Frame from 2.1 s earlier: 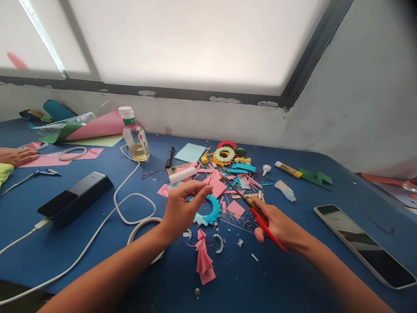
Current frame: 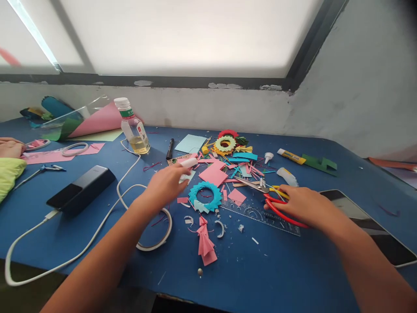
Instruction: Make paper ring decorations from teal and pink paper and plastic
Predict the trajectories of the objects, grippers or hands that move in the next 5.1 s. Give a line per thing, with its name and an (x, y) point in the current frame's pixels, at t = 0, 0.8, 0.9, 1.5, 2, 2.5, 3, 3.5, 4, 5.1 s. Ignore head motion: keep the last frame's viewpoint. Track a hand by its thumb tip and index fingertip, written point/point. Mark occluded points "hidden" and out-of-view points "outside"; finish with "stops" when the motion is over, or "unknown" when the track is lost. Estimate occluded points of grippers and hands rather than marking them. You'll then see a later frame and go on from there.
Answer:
red and yellow scissors: (270, 198) (265, 206) stops
thin pink string: (160, 219) (166, 185) (166, 185) (166, 185) hidden hidden hidden hidden (168, 162) hidden
left hand: (186, 181)/(190, 180) (206, 192)/(205, 194) (206, 190)/(206, 192) (205, 194)/(206, 193) (177, 169)/(174, 164) (166, 166)/(163, 162) (177, 173)/(175, 167) (180, 172)/(179, 166) (169, 158)/(166, 154) (150, 150)/(146, 146)
right hand: (263, 200)/(275, 198) (263, 209)/(270, 208) (263, 204)/(272, 209) (263, 188)/(268, 195) (262, 191)/(267, 197) (262, 192)/(267, 197) (261, 191)/(265, 197) (260, 190)/(264, 196) (279, 172)/(276, 183) (299, 166)/(305, 159)

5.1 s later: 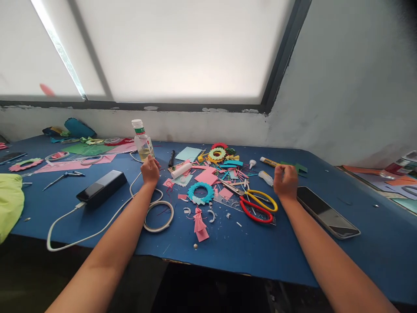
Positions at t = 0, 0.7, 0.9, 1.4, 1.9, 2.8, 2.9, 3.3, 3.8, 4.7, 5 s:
red and yellow scissors: (250, 200) (250, 200) (250, 200) (250, 200) (248, 200) (236, 193) (230, 198) (215, 207) (217, 205) (253, 186) (262, 184)
white tape roll: (158, 217) (159, 216) (159, 215) (163, 204) (168, 208) (173, 208) (173, 208) (179, 210) (181, 210) (163, 191) (143, 192)
stack of pink paper squares: (207, 177) (207, 177) (207, 177) (207, 177) (207, 177) (198, 184) stops
left hand: (158, 158)/(154, 155) (177, 219)/(169, 217) (167, 232)/(175, 218) (172, 216)/(173, 217) (169, 202)/(165, 202) (177, 227)/(172, 203) (177, 227)/(171, 206) (183, 228)/(176, 203) (188, 228)/(182, 202) (168, 206)/(156, 195) (149, 201)/(147, 189)
right hand: (272, 168)/(277, 163) (273, 169)/(278, 162) (272, 169)/(276, 162) (255, 185)/(259, 186) (249, 205)/(257, 204) (234, 209)/(234, 191) (228, 218)/(227, 195) (219, 221)/(219, 201) (222, 213)/(223, 201) (250, 187)/(261, 186) (265, 188)/(273, 189)

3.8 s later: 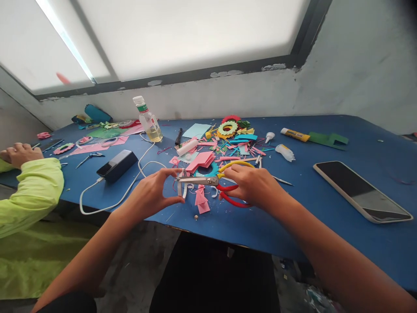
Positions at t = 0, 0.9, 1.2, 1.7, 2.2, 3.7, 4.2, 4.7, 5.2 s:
red and yellow scissors: (220, 181) (265, 161) (278, 159) (276, 162) (284, 163) stops
teal paper ring: (205, 171) (205, 171) (205, 171) (205, 171) (205, 171) (224, 191) (226, 190) (238, 199) (243, 202)
pink folded paper tassel: (201, 198) (201, 198) (201, 198) (201, 198) (201, 198) (202, 202) (202, 200) (210, 203) (210, 203)
white tape roll: (182, 185) (163, 167) (148, 169) (143, 173) stops
stack of pink paper squares: (201, 161) (201, 161) (201, 161) (200, 158) (186, 149) (182, 152) stops
small piece of white tape: hidden hidden hidden hidden hidden (216, 169) (223, 171) (233, 175) (236, 183)
left hand: (184, 201)/(177, 177) (165, 181)/(151, 170) (151, 177)/(148, 165) (195, 169)/(192, 158) (181, 157)/(177, 147) (215, 165)/(214, 167) (224, 169)/(224, 169) (229, 188)/(233, 173) (236, 190)/(236, 182)
right hand: (221, 188)/(224, 177) (258, 162)/(273, 161) (278, 163)/(290, 164) (271, 150)/(274, 149) (252, 154)/(251, 153) (231, 179)/(227, 170) (225, 168)/(227, 175) (235, 174)/(241, 180) (238, 183)/(244, 190)

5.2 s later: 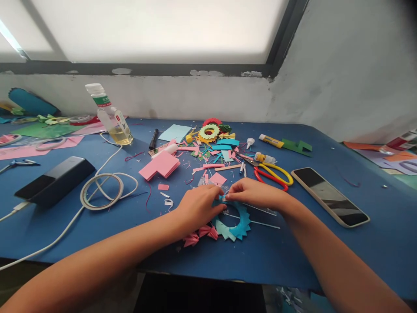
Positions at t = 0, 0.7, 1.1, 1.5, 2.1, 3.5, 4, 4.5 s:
teal paper ring: (231, 218) (230, 219) (228, 193) (225, 174) (228, 167) (210, 153) (208, 151) (204, 154)
pink folded paper tassel: (199, 235) (199, 235) (199, 231) (205, 214) (207, 195) (198, 190) (192, 191) (189, 193)
small piece of white tape: (223, 197) (225, 196) (232, 168) (246, 158) (257, 152) (248, 166) (253, 177) (271, 138)
left hand: (224, 206)/(223, 196) (221, 208)/(223, 198) (217, 187)/(219, 174) (213, 172)/(209, 161) (233, 197)/(228, 170) (196, 156)/(192, 144) (193, 154)/(188, 143) (194, 156)/(188, 137)
right hand: (226, 198)/(233, 205) (225, 195)/(233, 200) (226, 179)/(233, 173) (234, 171)/(246, 163) (239, 166)/(257, 158) (228, 182)/(247, 170) (233, 184)/(254, 180) (259, 148)/(271, 145)

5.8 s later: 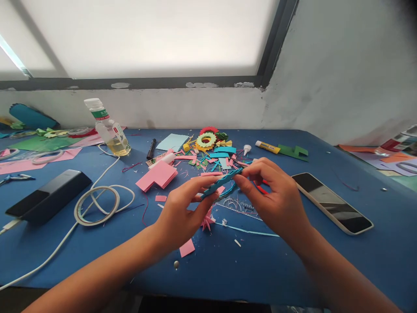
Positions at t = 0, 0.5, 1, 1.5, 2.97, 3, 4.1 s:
teal paper ring: (222, 185) (225, 187) (225, 191) (224, 192) (212, 197) stops
pink folded paper tassel: (207, 222) (210, 220) (208, 220) (208, 221) (202, 227) stops
small piece of white tape: (240, 169) (243, 171) (244, 177) (234, 178) (218, 187) (218, 187) (214, 188)
left hand: (217, 196)/(221, 181) (215, 203)/(226, 189) (211, 199)/(223, 181) (212, 193)/(216, 177) (210, 197)/(215, 193) (210, 197)/(216, 194) (212, 201)/(216, 199)
right hand: (236, 177)/(242, 184) (234, 179)/(243, 165) (236, 180)/(229, 193) (238, 181)/(229, 195) (222, 203)/(212, 200) (222, 203)/(212, 200) (220, 208)/(207, 202)

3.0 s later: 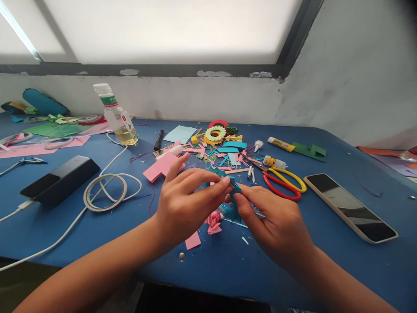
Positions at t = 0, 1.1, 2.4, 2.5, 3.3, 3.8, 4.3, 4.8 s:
teal paper ring: (225, 191) (225, 190) (224, 186) (226, 184) (229, 171) (229, 175) (228, 181) (224, 180)
pink folded paper tassel: (214, 223) (212, 223) (211, 215) (209, 212) (205, 209) (205, 211) (215, 229) (218, 219)
small piece of white tape: (233, 182) (229, 182) (223, 177) (216, 168) hidden hidden hidden hidden
left hand: (223, 191)/(231, 188) (226, 196)/(231, 194) (217, 179)/(220, 182) (206, 167)/(210, 171) (182, 149)/(185, 154) (139, 154)/(136, 151) (151, 151)/(150, 151) (194, 183)/(191, 183)
right hand: (237, 198)/(225, 195) (235, 204)/(221, 196) (235, 198)/(227, 190) (239, 192)/(230, 187) (245, 171)/(235, 174) (248, 178)/(242, 172) (245, 172)/(238, 171) (235, 175)/(233, 173)

